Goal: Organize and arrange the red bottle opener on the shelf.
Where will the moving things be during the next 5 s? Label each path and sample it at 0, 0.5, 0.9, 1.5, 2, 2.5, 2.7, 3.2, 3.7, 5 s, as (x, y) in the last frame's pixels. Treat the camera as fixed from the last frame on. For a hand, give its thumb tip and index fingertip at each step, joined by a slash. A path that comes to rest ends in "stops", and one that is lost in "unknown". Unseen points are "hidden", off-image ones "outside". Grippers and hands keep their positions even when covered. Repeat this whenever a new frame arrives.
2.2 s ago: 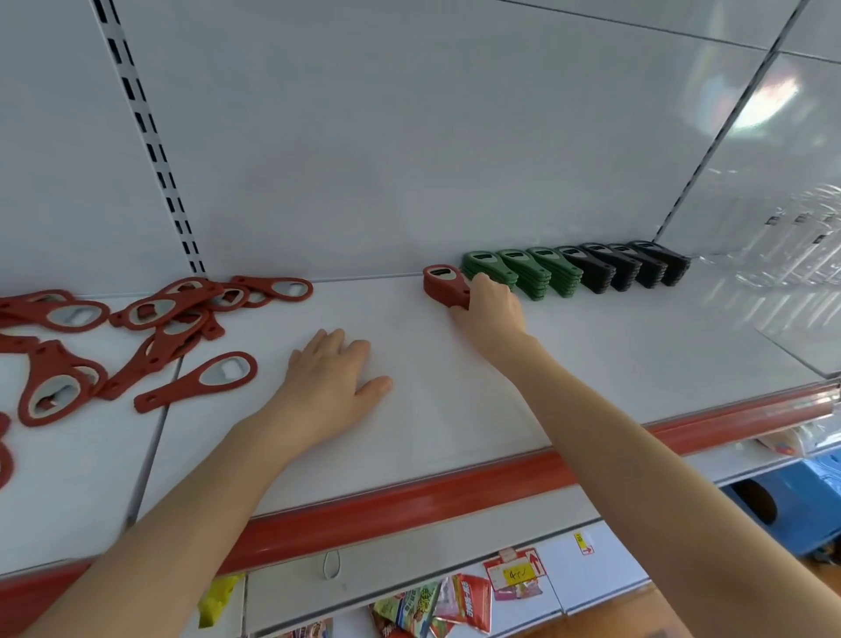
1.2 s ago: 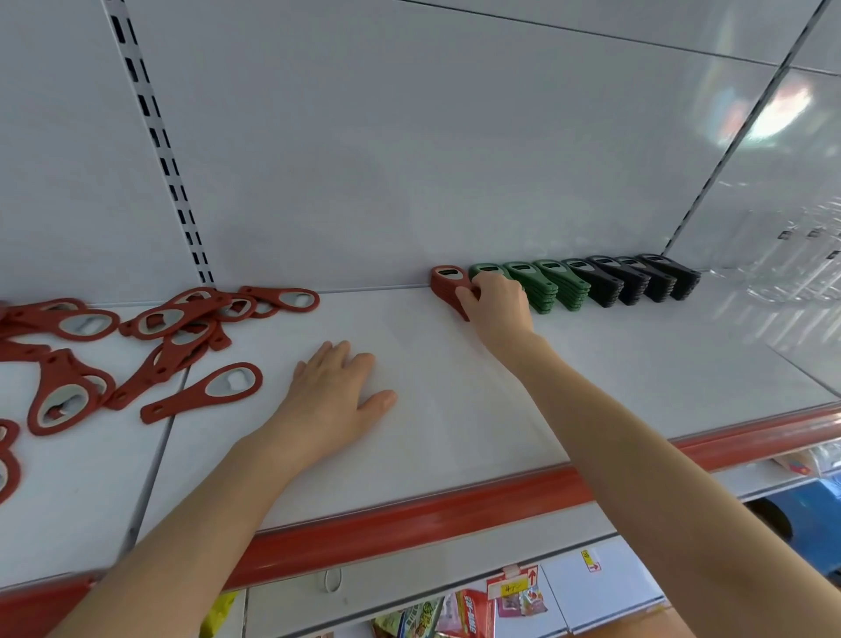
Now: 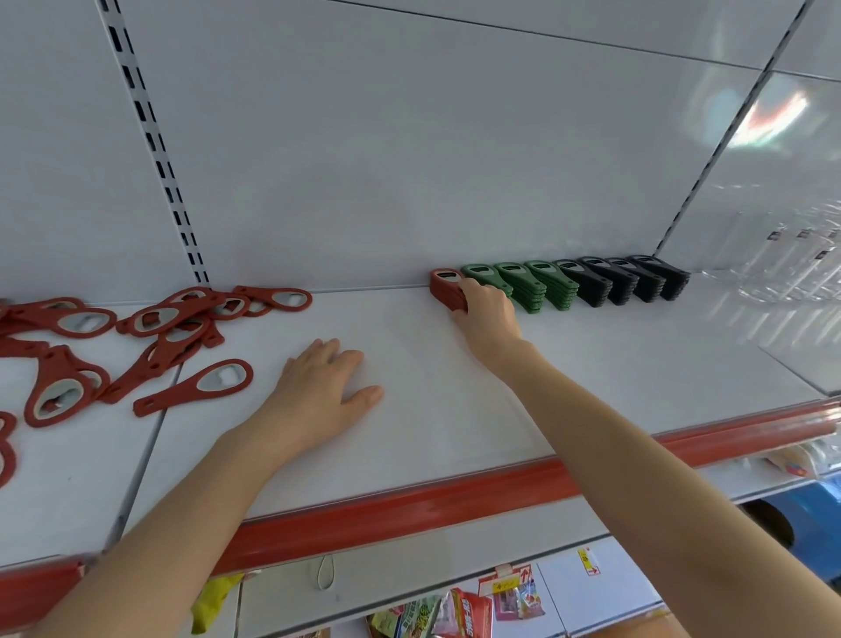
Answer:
stack of red bottle openers: hidden hidden hidden hidden hidden outside outside (24, 400) (31, 401) outside
red bottle opener: (200, 385) (200, 385) (200, 385) (200, 385) (122, 394) hidden hidden hidden hidden hidden
left hand: (377, 382)/(363, 344) (379, 381)/(362, 342) (379, 383)/(362, 344) (244, 397)/(233, 360) (74, 393)/(71, 351) outside outside (30, 367)/(35, 337) (31, 368)/(15, 323) outside
right hand: (467, 308)/(462, 290) (460, 295)/(467, 288) (464, 288)/(467, 297) (298, 318)/(305, 312) (191, 391)/(197, 357) (115, 333)/(131, 340) (147, 354)/(177, 361) (197, 341)/(198, 352) (112, 340)/(122, 349) (129, 341)/(142, 343)

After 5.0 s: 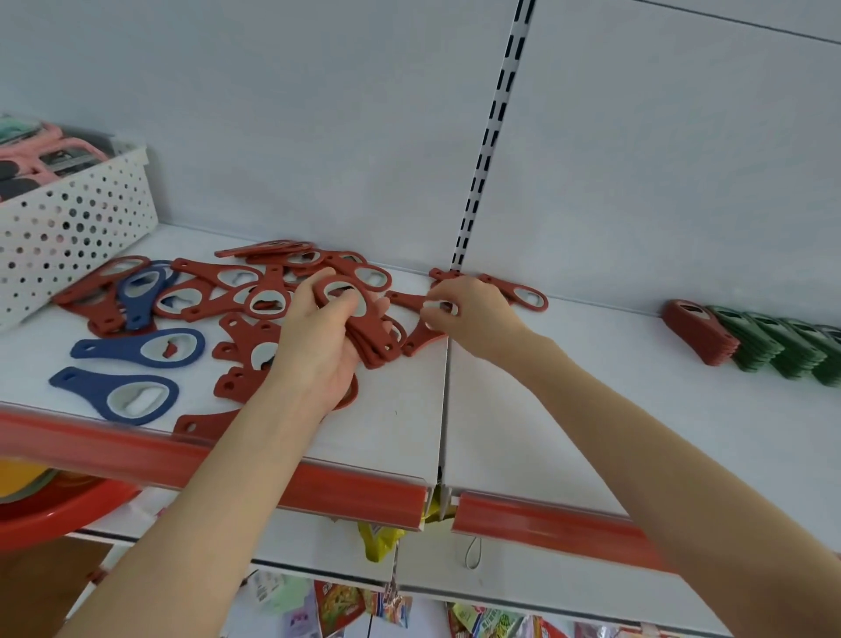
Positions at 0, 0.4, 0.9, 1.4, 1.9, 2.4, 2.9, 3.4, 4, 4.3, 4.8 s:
stack of red bottle openers: (357, 318) (354, 328) (366, 338) (363, 339) (411, 347) (401, 340) (405, 334) (407, 344) (398, 352) (398, 348) (394, 338)
red bottle opener: (424, 334) (424, 334) (426, 334) (444, 333) (422, 340) hidden hidden hidden hidden hidden hidden
red bottle opener: hidden hidden hidden hidden hidden hidden hidden (474, 306) (484, 325) (479, 292) hidden
left hand: (358, 293)/(352, 264) (336, 271)/(353, 274) (384, 313)/(393, 305) (372, 299)/(379, 291) (431, 315)/(433, 314) (409, 317)/(413, 296) (406, 276)/(402, 284) (406, 304)/(407, 284) (401, 293)/(397, 283) (390, 286)/(393, 288) (403, 295)/(386, 273)
right hand: (425, 307)/(426, 310) (435, 296)/(435, 284) (418, 316)/(424, 306) (464, 317)/(459, 304) (424, 295)/(419, 282) (484, 315)/(484, 320) (457, 319)/(455, 323) (470, 288)/(476, 304) (463, 311)/(477, 296) (470, 272)/(475, 268) (412, 351)/(413, 336)

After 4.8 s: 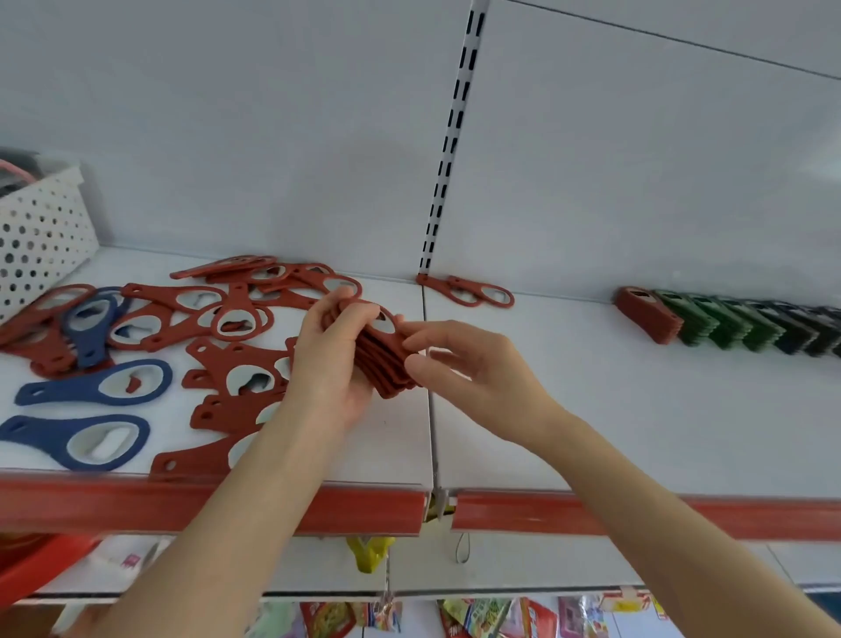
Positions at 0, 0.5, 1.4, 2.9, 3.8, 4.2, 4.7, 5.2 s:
stack of red bottle openers: (377, 349) (427, 335) (563, 378) (595, 339) (608, 342) (615, 339) (645, 326) (639, 322)
left hand: (381, 304)/(362, 283) (438, 299)/(417, 269) (535, 369)/(514, 326) (542, 275)/(552, 294) (559, 297)/(576, 292) (565, 294)/(584, 287) (593, 307)/(582, 304) (565, 374)/(538, 349)
right hand: (398, 360)/(399, 345) (449, 361)/(425, 350) (553, 390)/(545, 335) (609, 351)/(570, 349) (584, 361)/(588, 354) (586, 360)/(590, 341) (623, 353)/(632, 343) (639, 337)/(639, 326)

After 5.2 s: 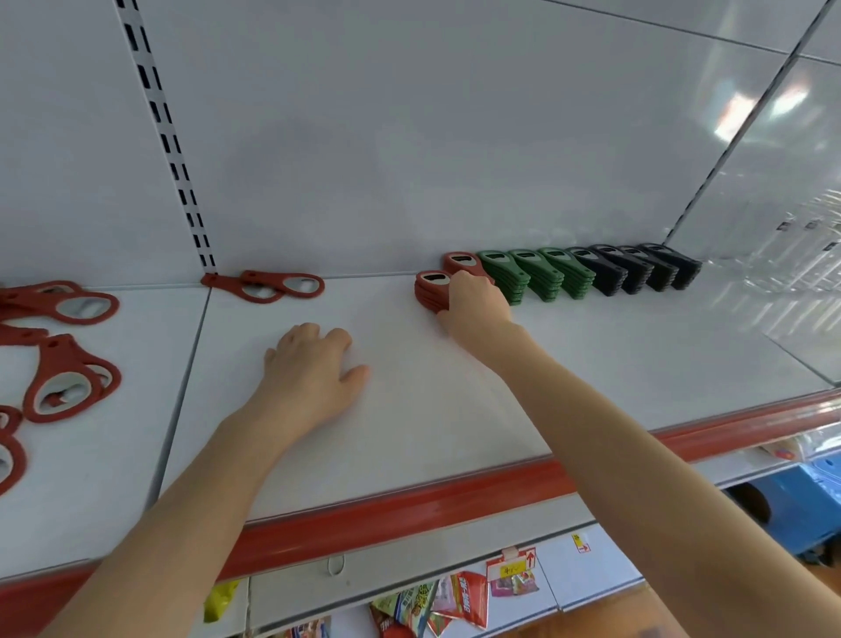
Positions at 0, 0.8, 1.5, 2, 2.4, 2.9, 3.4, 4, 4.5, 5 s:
stack of red bottle openers: (435, 291) (432, 274) (432, 277) (432, 275) (433, 276) (419, 281) stops
stack of red bottle openers: (264, 285) (264, 285) (264, 285) (264, 285) (264, 285) (264, 285) (241, 282) (83, 283) outside outside
pair of red bottle openers: (67, 379) (67, 379) (67, 379) (67, 379) (67, 379) (67, 379) (67, 379) (67, 379) (67, 379) (47, 359)
left hand: (365, 361)/(344, 338) (366, 361)/(347, 337) (367, 361)/(348, 337) (367, 362)/(348, 337) (367, 362)/(347, 335) (331, 349)/(306, 321) (180, 370)/(167, 344) outside/(70, 352) outside outside
right hand: (451, 306)/(455, 293) (447, 298)/(456, 284) (458, 283)/(451, 291) (448, 286)/(447, 280) (445, 278)/(452, 291) (380, 266)/(393, 277) (248, 295)/(272, 280) (122, 287)/(133, 280) (51, 349)/(100, 318) (29, 368)/(23, 355)

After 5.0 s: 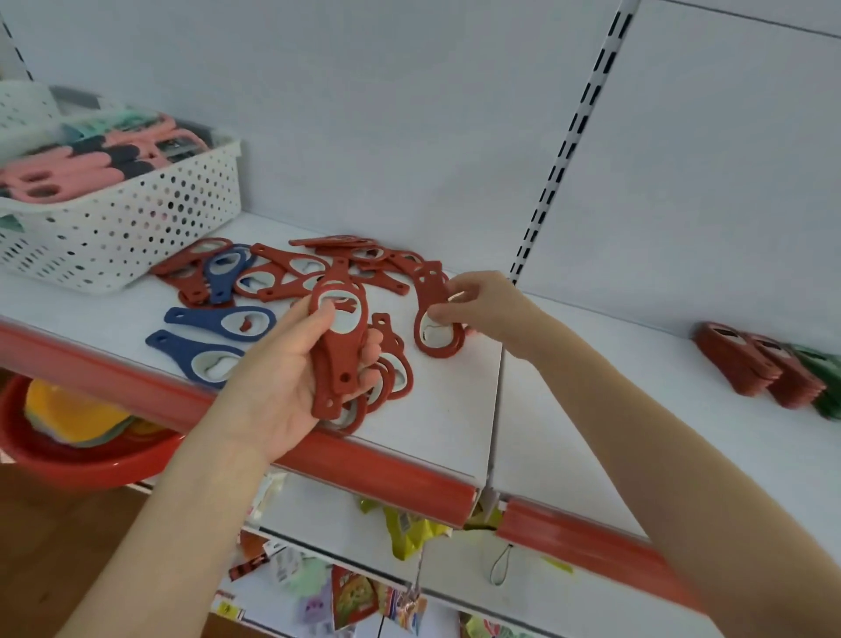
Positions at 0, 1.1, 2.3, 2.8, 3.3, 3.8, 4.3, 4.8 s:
stack of red bottle openers: (338, 345) (266, 304) (250, 329) (249, 320) (247, 325) (238, 323) (257, 328) (269, 324)
red bottle opener: (339, 416) (339, 416) (339, 416) (339, 416) (320, 402) (352, 341) (285, 305) hidden
red bottle opener: hidden hidden (323, 339) (354, 291) (230, 288) (217, 288) hidden hidden
left hand: (340, 298)/(365, 294) (268, 234)/(314, 244) (285, 312)/(328, 316) (280, 258)/(319, 260) (265, 300)/(307, 268) (260, 261)/(296, 256) (273, 266)/(330, 281) (291, 252)/(320, 250)
right hand: (427, 316)/(429, 306) (288, 317)/(270, 289) (378, 300)/(399, 311) (428, 291)/(422, 291) (315, 404)/(359, 378) (376, 324)/(370, 326) (307, 271)/(307, 267) (318, 261)/(322, 245)

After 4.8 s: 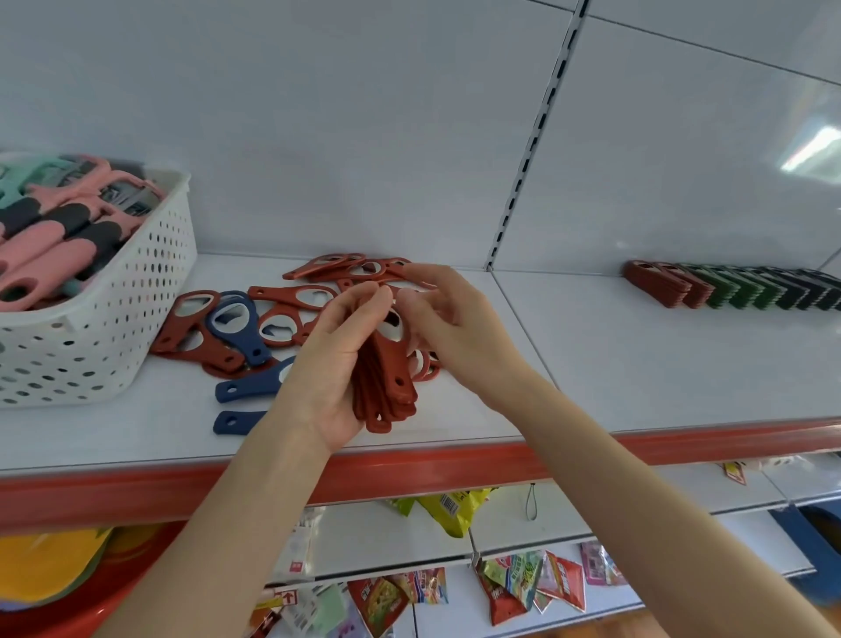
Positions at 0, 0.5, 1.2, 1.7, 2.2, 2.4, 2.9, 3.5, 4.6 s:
stack of red bottle openers: (384, 364) (370, 361) (433, 375) (559, 326) (627, 319) (626, 338) (634, 347) (634, 350) (641, 325)
left hand: (393, 289)/(398, 279) (362, 281)/(381, 287) (423, 292)/(472, 312) (570, 266)/(538, 247) (645, 303)/(610, 278) (633, 348)/(602, 303) (633, 344)/(600, 295) (634, 345)/(606, 298) (611, 285)/(626, 296)
right hand: (399, 291)/(389, 274) (436, 345)/(433, 335) (448, 331)/(421, 303) (573, 297)/(540, 332) (643, 326)/(626, 332) (640, 356)/(619, 325) (636, 364)/(631, 316) (638, 370)/(626, 328) (684, 344)/(651, 334)

